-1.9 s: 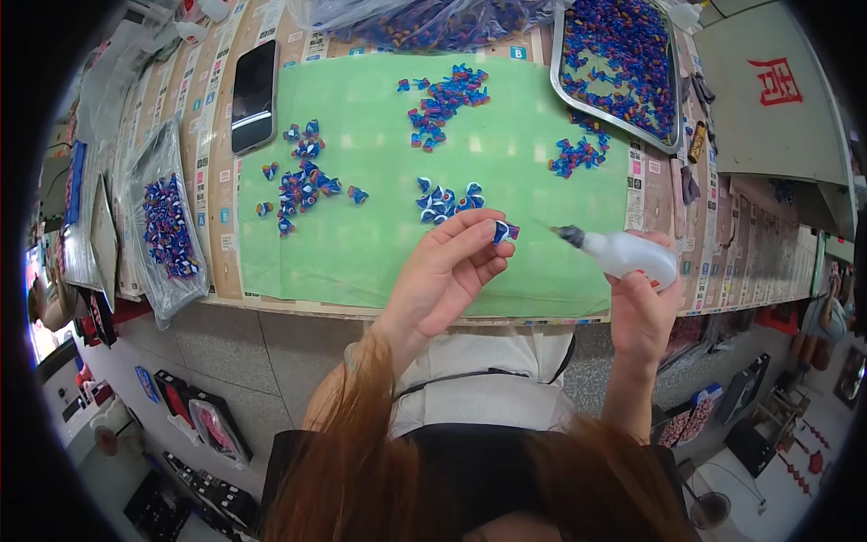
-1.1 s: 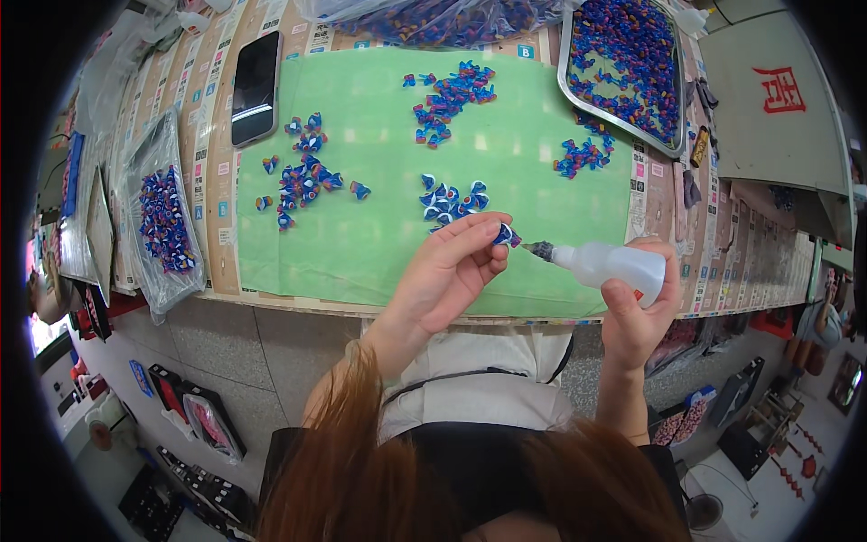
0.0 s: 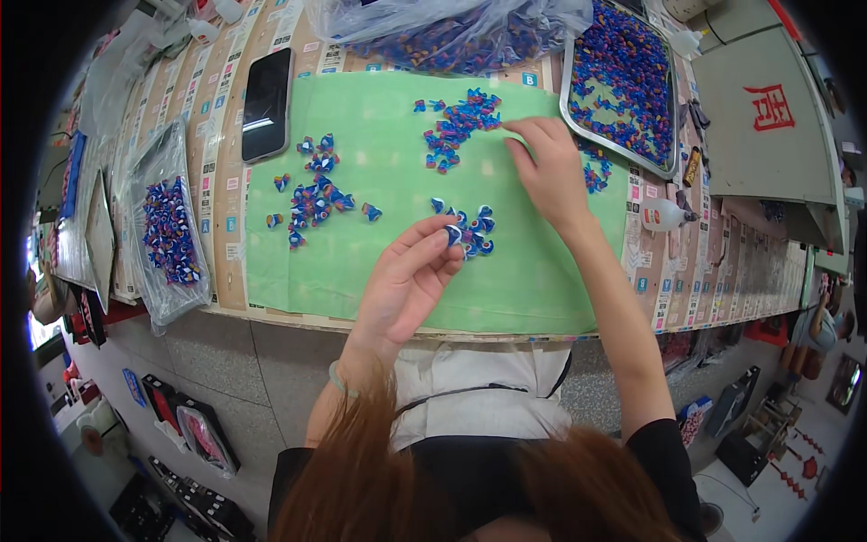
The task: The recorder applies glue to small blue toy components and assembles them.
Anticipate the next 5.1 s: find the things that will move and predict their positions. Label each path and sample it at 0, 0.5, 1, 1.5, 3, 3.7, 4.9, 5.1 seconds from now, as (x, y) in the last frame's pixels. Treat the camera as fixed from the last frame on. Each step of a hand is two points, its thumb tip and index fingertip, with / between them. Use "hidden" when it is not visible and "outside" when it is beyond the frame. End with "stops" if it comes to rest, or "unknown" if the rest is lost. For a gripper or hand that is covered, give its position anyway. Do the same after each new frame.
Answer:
translucent glue bottle with dark nozzle: (664, 214) (664, 214) (664, 214) (664, 214) (664, 214) (664, 214) (605, 287) (600, 287)
blue and white toy body: (452, 234) (481, 228) (512, 252) (520, 256) (522, 269) hidden (360, 189) (360, 189)
small blue and red toy limb: hidden (521, 217) (522, 248) (526, 250) hidden hidden hidden hidden
left hand: (437, 237)/(449, 220) (464, 231)/(474, 215) (498, 256)/(506, 237) (508, 267)/(515, 245) (500, 259)/(514, 251) (412, 206)/(402, 197) (490, 247)/(504, 235) (490, 247)/(504, 237)
right hand: (517, 142)/(516, 127) (536, 217)/(529, 208) (534, 254)/(530, 248) (539, 259)/(536, 260) (551, 257)/(542, 267) (666, 256)/(685, 250) (593, 305)/(627, 276) (588, 305)/(621, 278)

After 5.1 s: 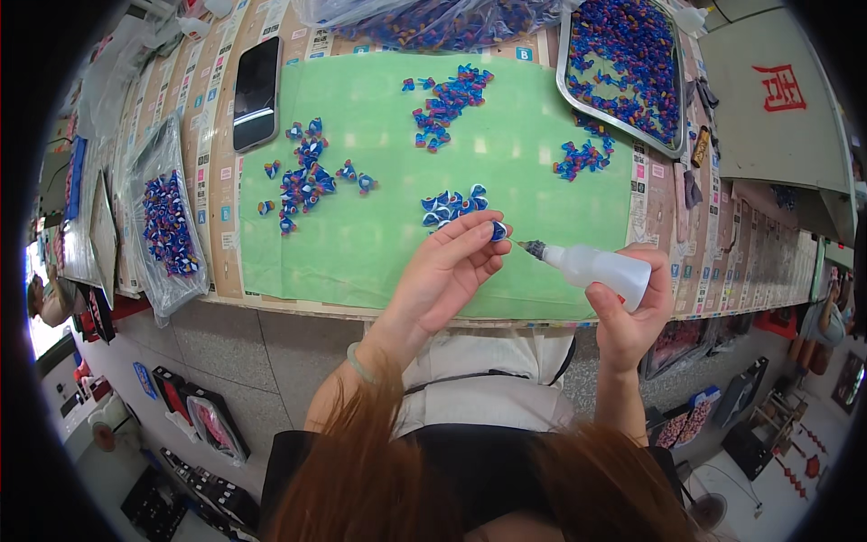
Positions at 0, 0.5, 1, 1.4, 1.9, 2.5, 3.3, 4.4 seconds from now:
translucent glue bottle with dark nozzle: (599, 270) (595, 263) (674, 206) stops
blue and white toy body: (499, 230) (501, 234) (477, 221) (483, 225) (506, 234) (511, 244) (514, 246) (522, 251)
small blue and red toy limb: hidden hidden hidden hidden (562, 223) (518, 244) (523, 247) hidden
left hand: (482, 227)/(497, 217) (483, 230)/(499, 218) (461, 221)/(475, 207) (466, 224)/(480, 209) (491, 232)/(504, 218) (500, 246)/(510, 228) (509, 259)/(518, 233) (515, 263)/(520, 235)
right hand: (585, 289)/(622, 260) (585, 281)/(619, 257) (667, 208)/(690, 206) (611, 169)/(615, 162) (578, 227)/(570, 213) (531, 253)/(528, 240) (535, 248)/(533, 249) (543, 254)/(539, 246)

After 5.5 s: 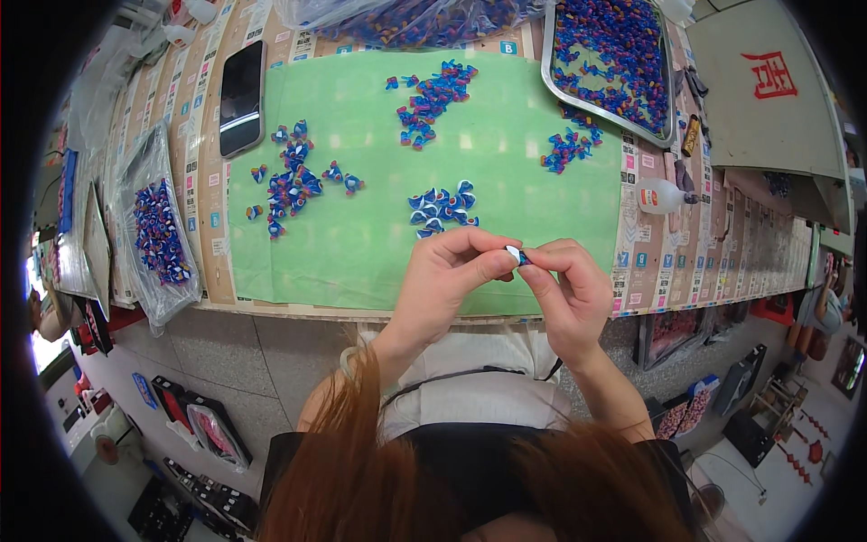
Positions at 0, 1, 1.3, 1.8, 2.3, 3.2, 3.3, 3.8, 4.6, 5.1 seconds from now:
translucent glue bottle with dark nozzle: (662, 196) (661, 195) (672, 214) (606, 265) (599, 261) (663, 194) stops
blue and white toy body: (516, 256) (504, 245) (503, 240) (491, 233) (492, 234) (382, 198) (380, 198) (392, 205) (485, 229) (490, 230)
small blue and red toy limb: hidden hidden hidden hidden hidden hidden hidden (469, 137) (496, 227) (500, 224)
left hand: (505, 256)/(513, 249) (482, 233)/(499, 226) (485, 234)/(501, 220) (476, 228)/(490, 216) (477, 229)/(491, 217) (366, 200)/(379, 184) (365, 199)/(378, 183) (386, 207)/(399, 190) (474, 237)/(480, 214) (478, 244)/(486, 219)
right hand: (525, 267)/(529, 260) (654, 203)/(673, 192) (672, 219)/(674, 200) (608, 281)/(630, 250) (595, 276)/(621, 252) (670, 205)/(698, 204) (607, 191)/(623, 178) (475, 142)/(470, 134) (509, 235)/(507, 228) (509, 235)/(511, 237)

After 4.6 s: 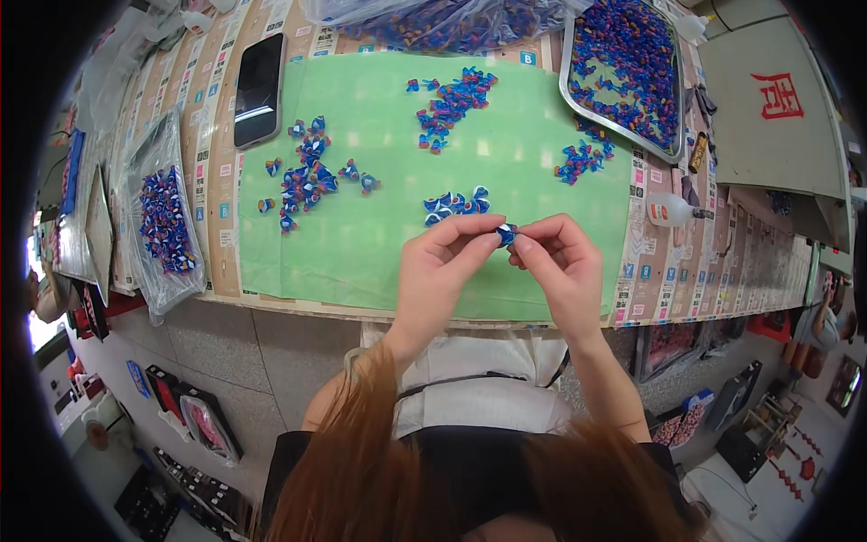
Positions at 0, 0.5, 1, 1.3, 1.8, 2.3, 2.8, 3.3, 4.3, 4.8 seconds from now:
translucent glue bottle with dark nozzle: (671, 210) (671, 210) (671, 210) (671, 210) (671, 210) (671, 210) (671, 210) (671, 210) (639, 243) (609, 273)
blue and white toy body: (504, 234) (509, 236) (512, 239) (521, 242) (525, 253) (525, 263) (513, 256) (439, 220) (336, 204) (336, 204)
blue and white toy body: hidden hidden hidden hidden hidden hidden hidden hidden (460, 209) (495, 228)
left hand: (491, 242)/(497, 220) (494, 249)/(503, 225) (496, 253)/(506, 228) (494, 253)/(506, 235) (504, 265)/(516, 237) (505, 268)/(520, 250) (500, 258)/(511, 228) (423, 222)/(424, 216) (457, 215)/(458, 197) (480, 226)/(493, 210)
right hand: (525, 241)/(523, 235) (525, 242)/(526, 243) (526, 249)/(530, 243) (530, 255)/(542, 248) (529, 264)/(541, 258) (530, 270)/(542, 268) (538, 259)/(537, 250) (581, 258)/(584, 238) (645, 248)/(649, 214) (595, 292)/(630, 258)

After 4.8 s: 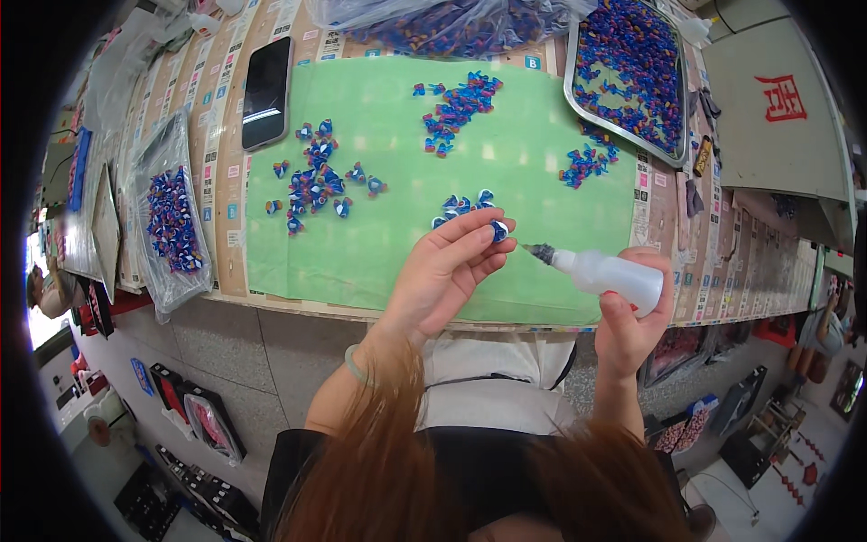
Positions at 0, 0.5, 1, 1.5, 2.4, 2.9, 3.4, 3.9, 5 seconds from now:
translucent glue bottle with dark nozzle: (610, 276) (596, 281) (671, 228) (671, 216) stops
blue and white toy body: (499, 232) (500, 235) (493, 233) (493, 229) (514, 242) (514, 248) (526, 255) (531, 252) (541, 240)
left hand: (484, 230)/(497, 214) (485, 234)/(498, 219) (477, 233)/(488, 217) (475, 229)/(486, 214) (502, 242)/(508, 224) (510, 259)/(515, 237) (520, 267)/(523, 241) (517, 255)/(525, 239) (533, 247)/(533, 239)
right hand: (597, 294)/(631, 261) (582, 301)/(616, 272) (666, 239)/(680, 230) (609, 215)/(616, 204) (530, 249)/(532, 241) (534, 248)/(532, 250) (545, 263)/(539, 248) (550, 262)/(545, 248) (560, 246)/(547, 240)

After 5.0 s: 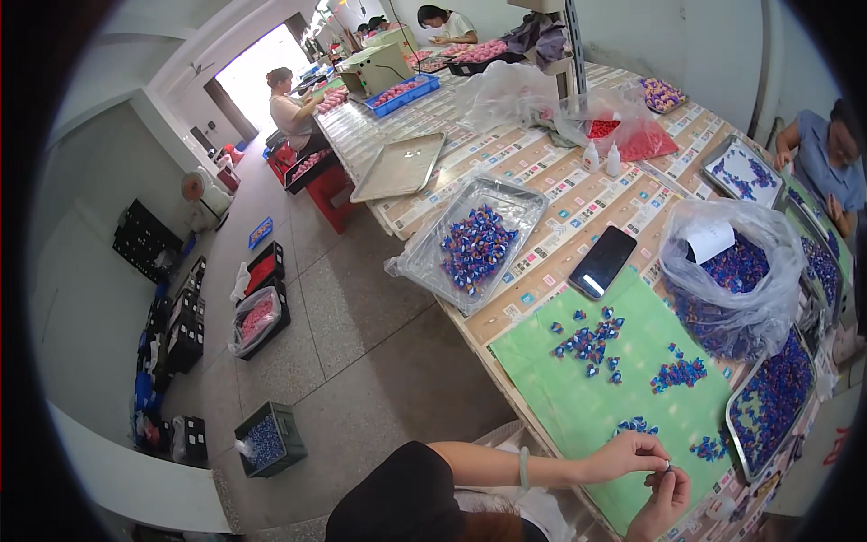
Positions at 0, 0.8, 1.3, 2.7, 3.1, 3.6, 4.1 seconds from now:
translucent glue bottle with dark nozzle: (725, 505) (725, 505) (722, 514) (683, 494) (723, 506) stops
blue and white toy body: (667, 466) (663, 466) (661, 460) hidden (644, 432) (628, 397) (637, 409)
right hand: (672, 475)/(668, 469) (678, 487)/(687, 481) (715, 516)/(729, 518) (676, 496)/(694, 498) (719, 509)/(725, 509) (689, 461)/(696, 455) (667, 419)/(669, 411)

